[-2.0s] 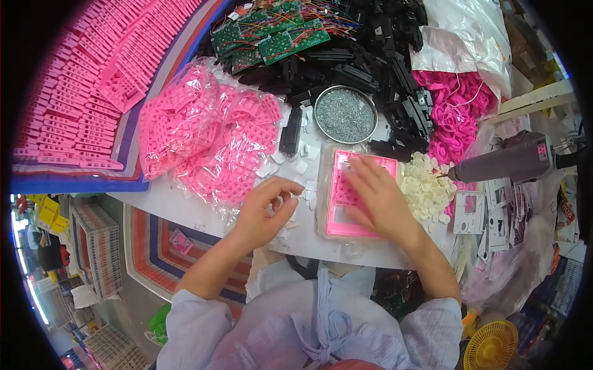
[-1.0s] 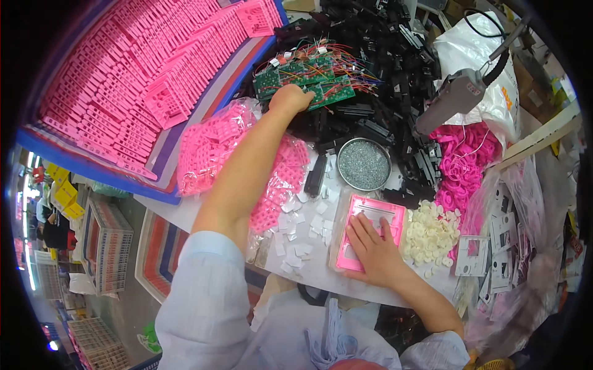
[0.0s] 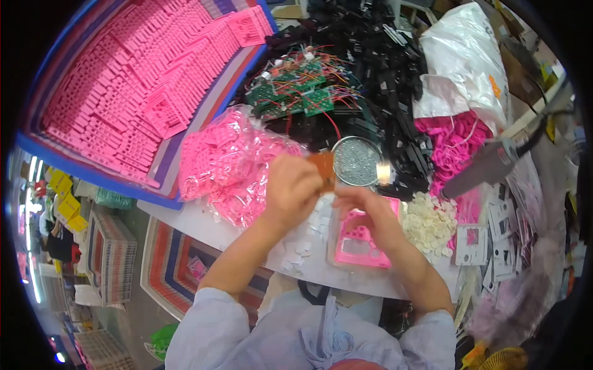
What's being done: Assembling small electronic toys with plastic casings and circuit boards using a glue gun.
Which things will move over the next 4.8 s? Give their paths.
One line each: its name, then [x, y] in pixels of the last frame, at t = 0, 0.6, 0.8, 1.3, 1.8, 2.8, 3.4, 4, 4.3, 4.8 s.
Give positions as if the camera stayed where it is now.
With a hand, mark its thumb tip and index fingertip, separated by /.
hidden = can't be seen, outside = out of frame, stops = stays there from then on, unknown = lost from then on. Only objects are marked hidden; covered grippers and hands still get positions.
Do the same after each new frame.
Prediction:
brown and green circuit board with wires: [321, 171] [326, 224] [324, 221] [323, 220] [333, 232] [359, 287] [349, 280] [390, 292] [410, 326] [378, 355]
left hand: [318, 181]/[317, 180] [322, 230]/[325, 212] [318, 228]/[325, 211] [310, 217]/[328, 196] [324, 229]/[341, 212] [339, 291]/[359, 284] [333, 287]/[345, 278] [346, 295]/[362, 268] [310, 260]/[320, 247] [297, 236]/[303, 232]
right hand: [353, 209]/[341, 195] [351, 222]/[345, 220] [385, 209]/[363, 213] [358, 227]/[358, 232] [354, 251]/[350, 239] [368, 318]/[359, 267] [356, 294]/[343, 260] [402, 294]/[399, 282] [414, 326]/[416, 324] [386, 349]/[386, 345]

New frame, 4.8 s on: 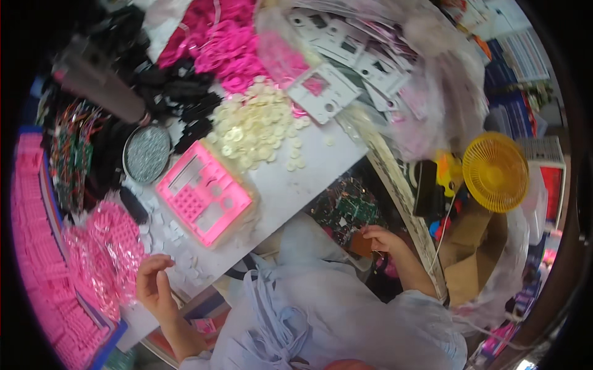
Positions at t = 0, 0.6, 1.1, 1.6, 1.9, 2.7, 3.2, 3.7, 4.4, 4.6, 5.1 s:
brown and green circuit board with wires: [362, 244] [343, 231] [319, 214] [311, 190] [298, 178] hidden hidden hidden [340, 262] [342, 281] [373, 256]
white tray of green circuit boards: [345, 215] [345, 215] [345, 215] [345, 215] [349, 218] [353, 212] [353, 212] [353, 212] [353, 212] [352, 223] [333, 221]
left hand: [161, 271]/[161, 262] [220, 272]/[221, 266] [323, 225]/[331, 198] [311, 185]/[307, 183] [304, 175]/[298, 175] [311, 256]/[315, 238] [303, 248]/[305, 235] [302, 245]/[304, 233] [315, 239]/[317, 229] [323, 202]/[318, 193] [302, 187]/[295, 182]
right hand: [363, 232]/[360, 229] [298, 168]/[298, 159] [315, 210]/[314, 206] [355, 250]/[353, 255] [336, 248]/[335, 251] [304, 186]/[302, 180] [304, 197]/[303, 193] [296, 200]/[294, 199] [347, 267]/[345, 262] [348, 280]/[345, 276] [381, 256]/[379, 253]

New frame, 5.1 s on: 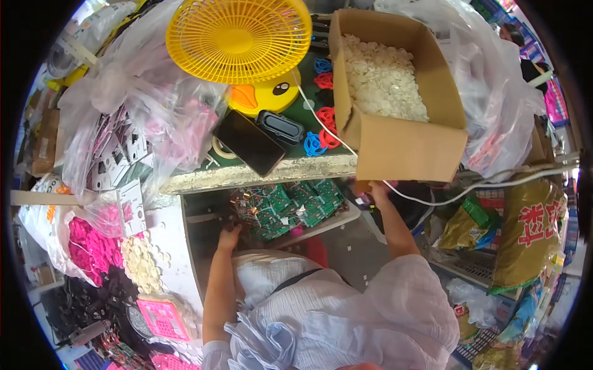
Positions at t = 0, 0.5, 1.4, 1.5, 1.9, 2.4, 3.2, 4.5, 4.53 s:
brown and green circuit board with wires: [361, 188] hidden hidden hidden hidden hidden hidden [356, 207] [356, 222]
white tray of green circuit boards: [292, 211] [294, 207] [293, 211] [294, 211] [298, 213] [298, 215] [283, 208] [275, 211] [276, 212]
clear bin of pink and black parts: [398, 208] [392, 205] [389, 201] stops
left hand: [238, 225]/[235, 225] [245, 224]/[242, 226] [235, 221]/[236, 223] [233, 220]/[235, 223] [237, 207]/[241, 214] [235, 203]/[248, 204] [215, 201]/[226, 202] [215, 206]/[219, 207] [215, 205]/[220, 206]
right hand: [367, 181]/[365, 178] [382, 184]/[380, 182] [380, 168]/[383, 164] [378, 169]/[380, 164] [347, 160]/[352, 153] [347, 155]/[355, 147] [341, 160]/[345, 152] [356, 202]/[352, 197] [357, 214]/[353, 211]

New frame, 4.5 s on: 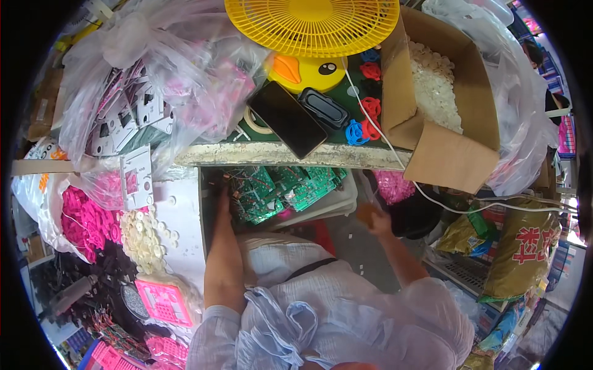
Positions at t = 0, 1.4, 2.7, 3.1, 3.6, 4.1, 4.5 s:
brown and green circuit board with wires: hidden [119, 353] outside outside [164, 366] [162, 362] [185, 357]
left hand: [225, 180]/[228, 181] [194, 356]/[185, 351] outside [163, 367]/outside [175, 351]/[161, 355] [177, 361]/[170, 366] [179, 357]/[178, 349]
right hand: [368, 207]/[365, 202] [227, 238]/[230, 233] [173, 353]/[160, 354] [143, 357]/[143, 357] [156, 351]/[156, 351] [156, 345]/[158, 345] [181, 344]/[177, 344]

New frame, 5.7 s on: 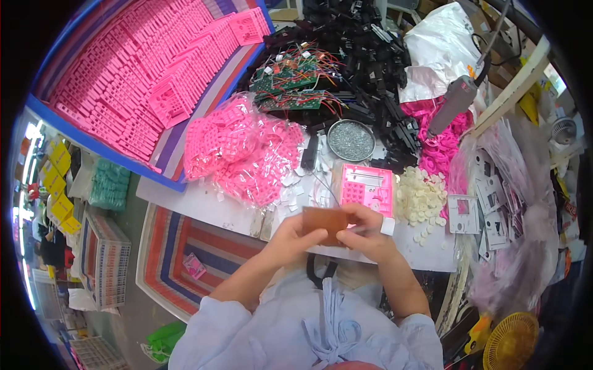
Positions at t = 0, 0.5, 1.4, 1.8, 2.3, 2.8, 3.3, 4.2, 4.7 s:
brown and green circuit board with wires: [324, 227] [317, 220] [326, 231] [341, 252] [355, 240] [355, 230] [365, 205] [358, 195] [356, 198]
left hand: [319, 230]/[325, 213] [314, 221]/[324, 211] [325, 234]/[331, 232] [336, 254]/[343, 251] [350, 247]/[358, 245] [351, 237]/[357, 234] [348, 254]/[347, 222] [351, 238]/[354, 207] [346, 237]/[351, 207]
right hand: [341, 234]/[336, 216] [360, 220]/[353, 218] [413, 268]/[404, 257] [351, 274]/[341, 218] [360, 248]/[344, 221] [359, 228]/[349, 216] [367, 204]/[362, 194] [363, 223]/[360, 198] [360, 224]/[357, 200]

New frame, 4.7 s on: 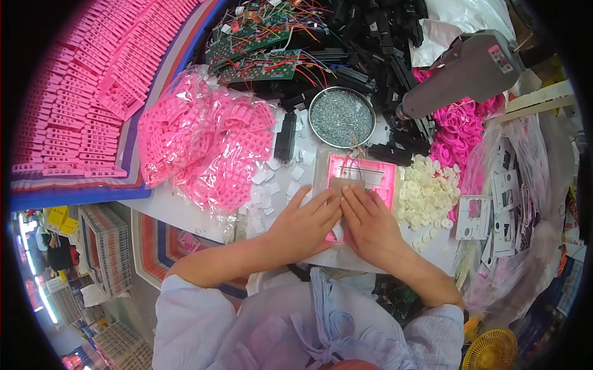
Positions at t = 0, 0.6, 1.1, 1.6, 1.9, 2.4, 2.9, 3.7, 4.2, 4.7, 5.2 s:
gray electric screwdriver: [463, 76] [463, 76] [463, 76] [466, 79] [457, 161] [441, 211] [427, 221] [419, 231] [415, 236] [475, 203] [477, 222]
left hand: [332, 243]/[339, 207] [343, 122]/[337, 121] [347, 120]/[335, 126] [347, 216]/[345, 213] [346, 215]/[348, 210] [347, 216]/[350, 210] [329, 221]/[345, 177] [335, 225]/[348, 180] [335, 225]/[349, 181] [339, 125]/[341, 117] [355, 147]/[346, 145]
right hand: [349, 228]/[346, 198] [352, 227]/[349, 202] [350, 228]/[348, 201] [451, 117]/[461, 62] [392, 180]/[387, 145] [378, 227]/[379, 200] [361, 228]/[368, 206] [345, 233]/[357, 216] [336, 237]/[351, 220] [428, 221]/[421, 184] [440, 234]/[437, 201]

